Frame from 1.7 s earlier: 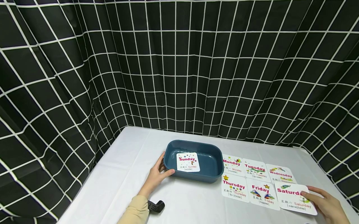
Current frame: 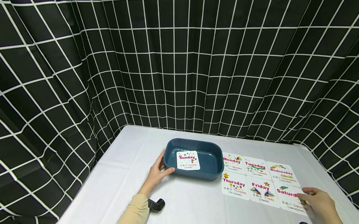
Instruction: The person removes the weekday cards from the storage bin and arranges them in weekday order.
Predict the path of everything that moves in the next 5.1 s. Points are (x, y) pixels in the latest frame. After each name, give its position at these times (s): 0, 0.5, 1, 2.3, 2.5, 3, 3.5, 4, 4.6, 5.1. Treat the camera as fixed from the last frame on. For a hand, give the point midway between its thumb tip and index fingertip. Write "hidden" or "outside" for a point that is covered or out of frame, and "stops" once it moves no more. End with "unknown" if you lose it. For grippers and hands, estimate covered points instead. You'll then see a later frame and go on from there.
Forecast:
right hand: (305, 196) (306, 195) (301, 179) (232, 148) (223, 147) (207, 149) (200, 150) (196, 153) (197, 156) (198, 157)

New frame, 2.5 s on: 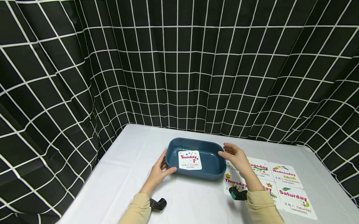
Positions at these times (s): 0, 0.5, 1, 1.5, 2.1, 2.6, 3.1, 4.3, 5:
right hand: (225, 148) (210, 149) (202, 150) (198, 153) (199, 156) (199, 157) (199, 158) (200, 159) (204, 152)

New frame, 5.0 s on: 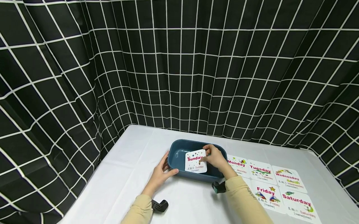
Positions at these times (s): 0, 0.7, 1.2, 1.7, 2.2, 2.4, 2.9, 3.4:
white Sunday card: (196, 161) (209, 161) (224, 177) (230, 197) (235, 211) (238, 216) (241, 219) (242, 219)
right hand: (207, 154) (224, 155) (239, 171) (245, 188) (249, 204) (252, 208) (255, 212) (254, 214)

